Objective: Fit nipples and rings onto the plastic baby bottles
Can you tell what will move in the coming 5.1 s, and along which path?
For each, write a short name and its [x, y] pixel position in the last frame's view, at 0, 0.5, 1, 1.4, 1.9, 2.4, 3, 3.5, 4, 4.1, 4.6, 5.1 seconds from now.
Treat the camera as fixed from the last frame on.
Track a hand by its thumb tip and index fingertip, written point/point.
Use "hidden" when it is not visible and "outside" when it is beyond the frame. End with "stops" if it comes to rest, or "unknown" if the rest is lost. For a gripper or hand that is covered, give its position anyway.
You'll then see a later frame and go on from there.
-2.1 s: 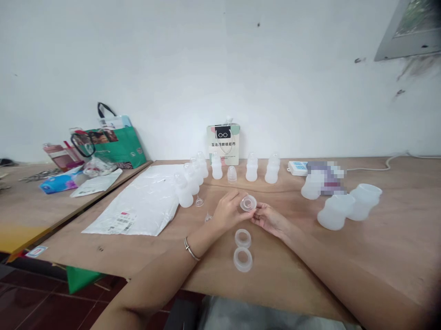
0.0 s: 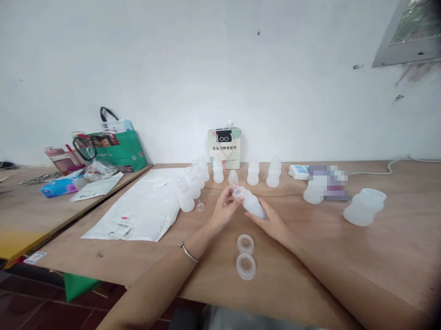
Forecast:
frosted baby bottle: [253, 205] [252, 209] [255, 208] [255, 209] [257, 209] [255, 208] [256, 220] [252, 210] stops
screw ring with nipple: [239, 193] [241, 196] [246, 193] [247, 194] [250, 194] [247, 194] [246, 201] [253, 197] stops
clear dome cap: [234, 175] [234, 175] [234, 175] [234, 175] [234, 175] [234, 175] [234, 175] [234, 175] [234, 173] [234, 173] [246, 171] [253, 187]
left hand: [242, 197]/[241, 188] [244, 199]/[244, 193] [238, 195]/[240, 184] [236, 193]/[237, 183] [238, 195]/[236, 184] [240, 196]/[240, 189] [247, 201]/[251, 203] [237, 191]/[239, 183] [239, 178]/[235, 170] [239, 176]/[235, 169] [251, 175]/[250, 166] [256, 197]/[258, 186]
right hand: [249, 213]/[250, 199] [247, 215]/[247, 201] [249, 214]/[249, 207] [250, 214]/[250, 206] [250, 214]/[250, 205] [250, 214]/[250, 202] [252, 219]/[251, 223] [246, 216]/[247, 200] [245, 219]/[246, 203] [245, 219]/[247, 204] [245, 219]/[246, 202] [245, 218]/[246, 208]

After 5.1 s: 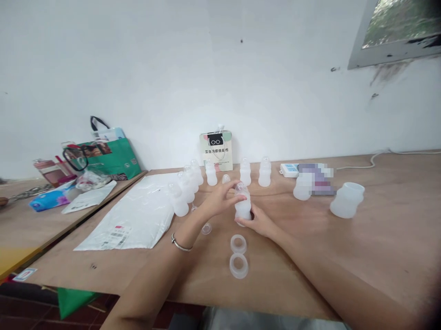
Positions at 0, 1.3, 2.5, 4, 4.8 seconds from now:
frosted baby bottle: [243, 208] [256, 187] stops
screw ring with nipple: [243, 195] [257, 177] stops
translucent screw ring: [238, 244] [238, 244] [238, 244] [243, 207] [241, 205]
clear silicone nipple: [206, 228] [206, 228] [206, 228] [235, 202] [239, 205]
clear dome cap: [241, 188] [256, 172] stops
left hand: [245, 198]/[246, 187] [238, 199]/[235, 185] [218, 196]/[219, 197] [238, 204]/[241, 202] [245, 215]/[242, 205]
right hand: [237, 219]/[238, 209] [249, 196]/[256, 192] [274, 194]/[279, 191] [248, 206]/[240, 206] [244, 211]/[243, 208]

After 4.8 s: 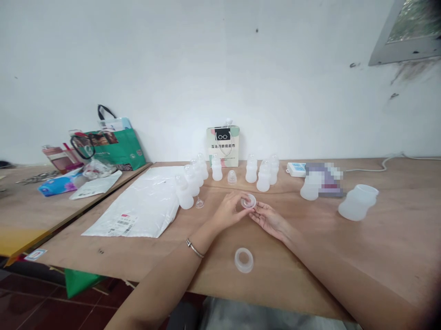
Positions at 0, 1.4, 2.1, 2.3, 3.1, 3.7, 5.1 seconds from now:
frosted baby bottle: [311, 187] [311, 187] [312, 183] [313, 184] [252, 202] [252, 212] [257, 212]
translucent screw ring: [248, 201] [244, 205] [244, 205] [245, 205] [241, 190] [242, 194] [246, 195]
clear silicone nipple: [247, 201] [244, 202] [245, 201] [245, 201] [237, 187] [238, 189] [241, 190]
left hand: [253, 210]/[250, 201] [250, 213]/[247, 200] [249, 211]/[246, 200] [248, 211]/[246, 200] [244, 193]/[243, 188] [243, 196]/[245, 189] [246, 195]/[246, 196]
right hand: [251, 206]/[250, 204] [252, 203]/[253, 203] [297, 183]/[326, 177] [303, 184]/[334, 180] [250, 209]/[251, 190] [246, 212]/[244, 197] [254, 210]/[247, 204]

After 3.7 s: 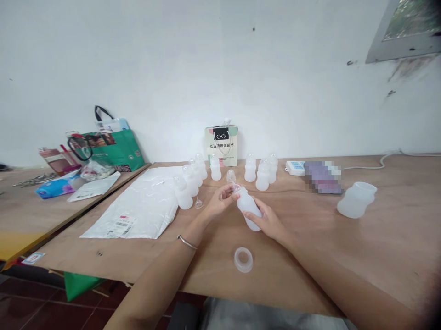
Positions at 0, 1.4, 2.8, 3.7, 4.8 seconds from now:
frosted baby bottle: [251, 212] [256, 211] [251, 202] stops
translucent screw ring: [240, 193] [244, 195] [251, 190] stops
clear silicone nipple: [236, 189] [239, 189] [252, 184] stops
clear dome cap: [231, 174] [231, 174] hidden [249, 181] [249, 182]

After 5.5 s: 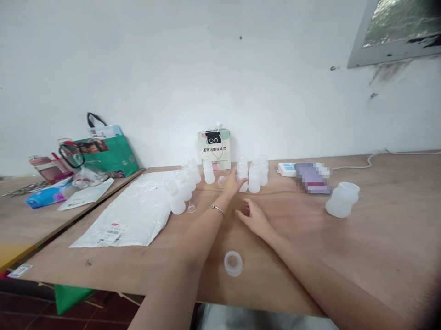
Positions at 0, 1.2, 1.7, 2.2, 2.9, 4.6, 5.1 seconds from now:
frosted baby bottle: [342, 200] [342, 200] [342, 200] [342, 200] [342, 200] hidden [242, 212]
translucent screw ring: [233, 263] [238, 210] [240, 205] [238, 204] [235, 209] [228, 205] [222, 192]
clear silicone nipple: [191, 208] [222, 197] [231, 198] [234, 205] [233, 209] [226, 202] [217, 191]
left hand: [249, 179]/[241, 167] [222, 200]/[226, 194] [233, 206]/[235, 202] [240, 216]/[239, 208] [239, 216]/[239, 204] [230, 211]/[232, 201] [224, 196]/[223, 185]
right hand: [238, 211]/[240, 201] [241, 205]/[232, 207] [244, 202]/[236, 201] [243, 202]/[236, 202] [239, 209]/[238, 209] unknown

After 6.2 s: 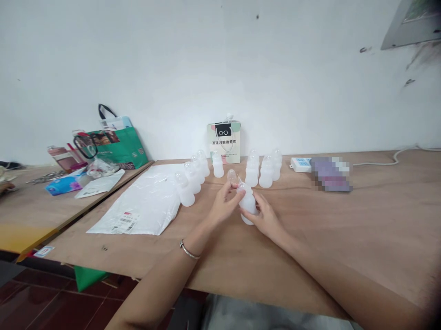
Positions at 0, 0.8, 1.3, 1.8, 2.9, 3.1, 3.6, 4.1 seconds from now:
clear silicone nipple: [240, 186] [247, 185] [249, 186] [247, 187] [251, 185] [249, 186] [251, 184] hidden
clear dome cap: [232, 175] [232, 175] [232, 175] [232, 175] [231, 173] [231, 173] [251, 183] [254, 183]
left hand: [242, 189]/[242, 190] [244, 193]/[238, 177] [240, 190]/[235, 178] [251, 197]/[250, 192] unknown

